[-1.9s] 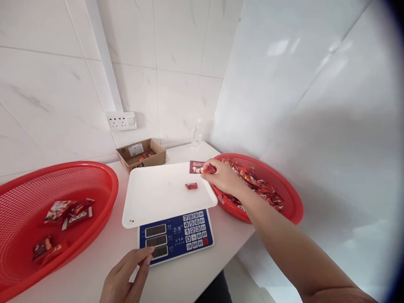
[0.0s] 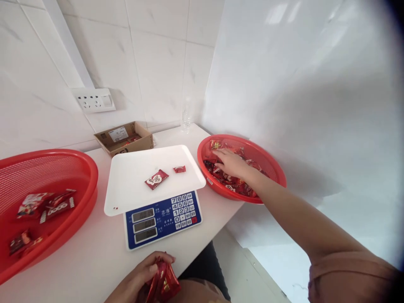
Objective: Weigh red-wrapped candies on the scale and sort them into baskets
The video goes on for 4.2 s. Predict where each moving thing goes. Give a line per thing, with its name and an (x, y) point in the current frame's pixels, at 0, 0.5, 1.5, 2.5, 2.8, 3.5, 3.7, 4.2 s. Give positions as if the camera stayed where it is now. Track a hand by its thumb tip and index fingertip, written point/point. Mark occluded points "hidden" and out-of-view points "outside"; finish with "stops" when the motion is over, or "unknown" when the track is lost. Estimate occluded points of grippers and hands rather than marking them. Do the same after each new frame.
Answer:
red snack packet with yellow print: hidden (209, 144) (166, 166) stops
small orange-red candy: hidden hidden hidden hidden (144, 277) (137, 222) (147, 186) (147, 181)
maroon candy packet with cream lettering: hidden hidden hidden hidden (166, 274) (182, 258) (182, 257) (167, 253)
bunch of red candy packets: (162, 283) (138, 287) (136, 295) (163, 260) (174, 249) (187, 236) (190, 236) (184, 242)
left hand: (161, 259)/(171, 261) (136, 266)/(149, 267) (134, 273)/(146, 275) (156, 256)/(160, 232) (141, 271)/(146, 253) (145, 220)/(142, 218) (147, 190)/(145, 181) (168, 255)/(168, 253)
right hand: (217, 163)/(212, 152) (211, 151)/(210, 141) (174, 186)/(176, 186) (155, 283)/(150, 242) (172, 275)/(158, 242) (190, 254)/(174, 226) (189, 257)/(176, 228) (170, 261)/(167, 231)

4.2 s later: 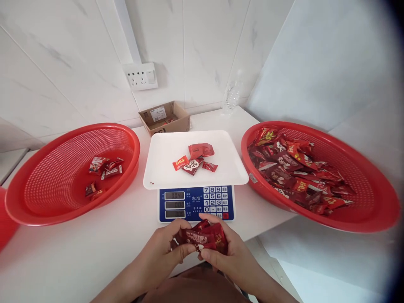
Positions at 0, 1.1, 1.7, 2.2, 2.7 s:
maroon candy packet with cream lettering: (194, 239) (178, 240) (172, 245) stops
bunch of red candy packets: (213, 235) (205, 255) (196, 260) hidden hidden
left hand: (196, 243)/(195, 239) (182, 246)/(171, 249) (177, 247)/(177, 260) (176, 252)/(176, 259) (174, 248)/(173, 259)
right hand: (198, 250)/(196, 217) (196, 280)/(186, 248) (185, 285)/(178, 254) unknown

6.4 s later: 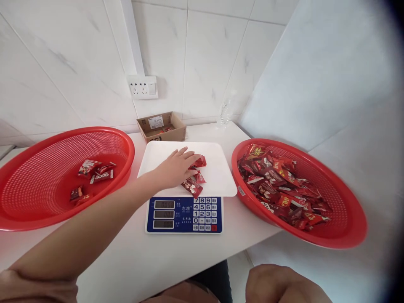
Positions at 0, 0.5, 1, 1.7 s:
red snack packet with yellow print: (198, 161) (190, 145) (186, 156) (186, 156)
left hand: (197, 170)/(202, 160) (189, 147)/(186, 143) (175, 187)/(179, 185) (181, 268)/(183, 286)

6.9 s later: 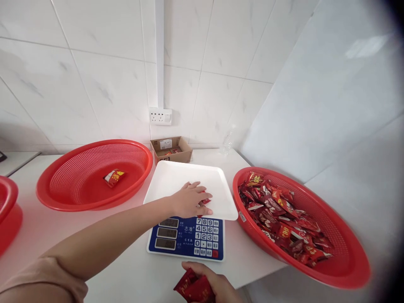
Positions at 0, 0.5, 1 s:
left hand: (211, 212)/(211, 197) (208, 199)/(207, 192) (141, 166)/(139, 159)

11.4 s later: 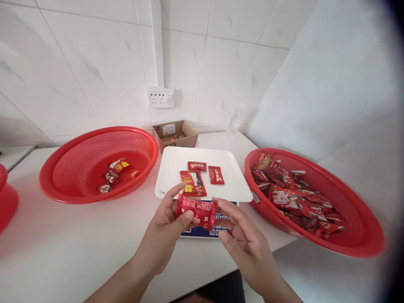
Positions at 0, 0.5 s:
shiny pinkish-red candy packet: (196, 211) (208, 217)
left hand: (193, 207)/(185, 184) (195, 222)/(183, 194)
right hand: (217, 229)/(214, 204) (214, 218)/(213, 208)

